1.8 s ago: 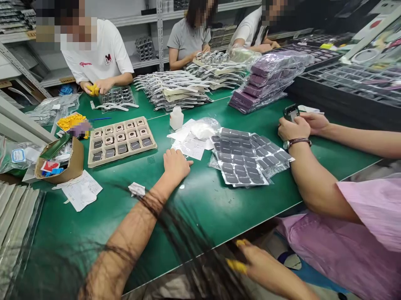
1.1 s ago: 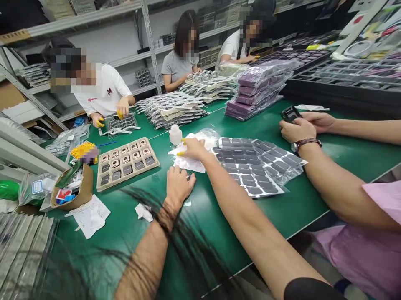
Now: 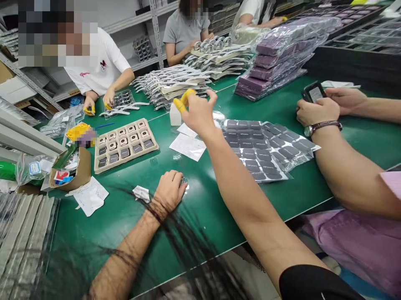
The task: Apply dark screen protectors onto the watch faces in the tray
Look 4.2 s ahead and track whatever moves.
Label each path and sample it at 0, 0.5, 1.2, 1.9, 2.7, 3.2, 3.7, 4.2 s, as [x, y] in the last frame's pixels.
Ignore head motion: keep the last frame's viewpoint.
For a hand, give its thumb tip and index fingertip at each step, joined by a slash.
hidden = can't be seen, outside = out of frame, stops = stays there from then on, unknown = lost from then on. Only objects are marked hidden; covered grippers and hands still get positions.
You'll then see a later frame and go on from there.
clear plastic bag: [187, 107] [192, 153] [201, 238] [197, 219] [197, 215] [197, 215] [197, 216] [198, 207]
left hand: [183, 184]/[184, 182] [187, 180]/[184, 183] [206, 192]/[201, 190] [188, 183]/[189, 176] [154, 160]/[157, 162] [186, 193]/[184, 199] [162, 158]/[163, 152] [177, 128]/[178, 131]

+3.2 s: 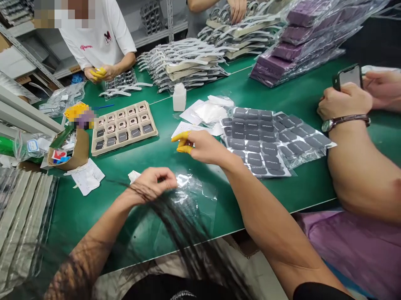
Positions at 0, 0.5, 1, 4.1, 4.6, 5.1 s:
clear plastic bag: [188, 204] [188, 204] [191, 196] hidden hidden hidden
crumpled white paper scrap: [134, 177] [134, 177] hidden [81, 193] hidden hidden
sheet of dark screen protectors: [254, 142] [254, 142] [254, 142] hidden [186, 177] [251, 135]
left hand: [179, 182]/[177, 187] [159, 145]/[161, 138] [179, 114]/[179, 117] [82, 197]/[88, 190] [115, 135]/[114, 133] [112, 125]/[112, 127]
right hand: [182, 149]/[173, 145] [192, 192]/[172, 182] [172, 163]/[175, 161] unknown

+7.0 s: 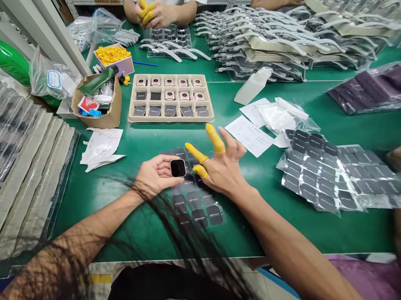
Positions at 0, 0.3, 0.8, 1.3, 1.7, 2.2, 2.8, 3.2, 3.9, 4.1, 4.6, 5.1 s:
sheet of dark screen protectors: [195, 192] [195, 192] [190, 196] [174, 191] stops
pink square smartwatch body: [178, 168] [177, 168] [196, 166] [182, 164] [185, 171] [186, 172] [184, 169] [183, 167] [156, 96] stops
pink square smartwatch body: [170, 96] [170, 96] [170, 96] [170, 96] [170, 96] [170, 96] [170, 96] [170, 96] [169, 98] [169, 97] [178, 165] [177, 162]
dark square screen protector: [215, 215] [215, 215] [213, 212] [275, 237] [186, 173] [186, 171] [184, 169] [183, 166] [156, 96] stops
left hand: [188, 183]/[179, 162] [188, 184]/[178, 162] [205, 187]/[200, 165] [190, 184]/[186, 163] [189, 183]/[188, 162] [188, 183]/[189, 164] [189, 181]/[185, 161] [188, 180]/[184, 161] [183, 178]/[183, 160] [183, 177]/[181, 160] [188, 181]/[179, 155] [184, 176]/[180, 156]
right hand: [183, 175]/[178, 155] [191, 167]/[188, 154] [212, 208]/[207, 194] [243, 205]/[232, 212] [184, 172]/[190, 166] [184, 169]/[188, 165] [188, 176]/[183, 158] [190, 167]/[186, 150] [166, 100]/[170, 101] [165, 100]/[170, 96] [173, 167]/[178, 158] [213, 147]/[220, 142]

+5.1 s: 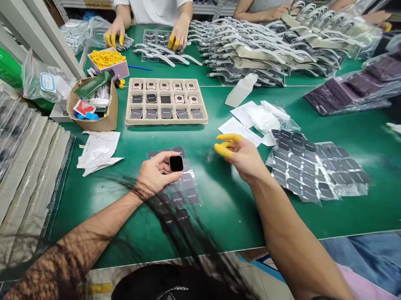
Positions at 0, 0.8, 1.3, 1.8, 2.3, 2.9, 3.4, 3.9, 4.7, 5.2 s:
pink square smartwatch body: [176, 163] [178, 165] [179, 166] [178, 166] [178, 166] [179, 166] [179, 167] stops
dark square screen protector: [183, 217] [183, 217] [183, 217] [182, 208] [179, 213] [179, 216] [179, 212] [251, 248] [181, 169] [181, 169]
right hand: [210, 148]/[215, 142] [184, 209]/[179, 191] [193, 192]/[184, 173] [183, 210]/[180, 193] [191, 205]/[182, 208] [198, 207]/[185, 219] [186, 208]/[179, 199] [200, 210]/[208, 229] [178, 168]/[186, 164] [178, 168]/[185, 164]

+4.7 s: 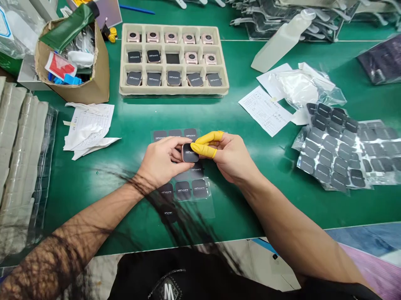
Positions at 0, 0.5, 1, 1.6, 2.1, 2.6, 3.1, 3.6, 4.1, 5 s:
pink square smartwatch body: [189, 152] [190, 153] [187, 149] [177, 92] [170, 58] stops
pink square smartwatch body: [192, 58] [192, 58] [192, 58] [190, 58] [189, 58] [185, 149] [184, 145] [184, 144] [184, 145] [189, 151]
dark square screen protector: [190, 153] [190, 153] [187, 149] [177, 92] [170, 58] stops
dark square screen protector: [169, 213] [169, 213] [169, 213] [169, 213] [169, 213] [169, 213] [169, 213] [168, 211] [171, 238] [190, 151]
left hand: [192, 166]/[193, 143] [192, 166]/[193, 144] [197, 166]/[189, 141] [193, 163]/[182, 129] [187, 156]/[182, 134] [193, 167]/[185, 131] [194, 158]/[184, 136] [190, 161]/[186, 137] [190, 162]/[187, 139] [188, 164]/[192, 143]
right hand: [188, 152]/[196, 147] [188, 152]/[195, 147] [187, 166]/[176, 146] unknown

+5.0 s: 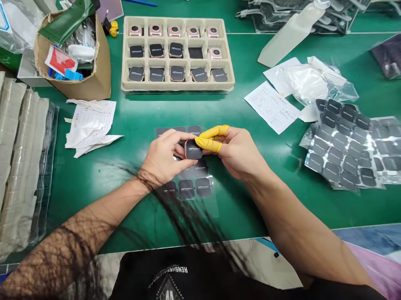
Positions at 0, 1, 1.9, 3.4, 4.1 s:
pink square smartwatch body: [192, 149] [190, 143] [193, 54] stops
pink square smartwatch body: [216, 53] [216, 53] [213, 54] [191, 146] [190, 142]
dark square screen protector: [194, 149] [190, 142] [193, 54] stops
left hand: [192, 163]/[196, 140] [196, 159]/[189, 132] [191, 155]/[188, 135] [195, 161]/[183, 125] [202, 161]/[191, 133]
right hand: [193, 147]/[200, 140] [184, 141]/[189, 118] [201, 56]/[215, 54] [189, 141]/[187, 138] [195, 160]/[188, 137]

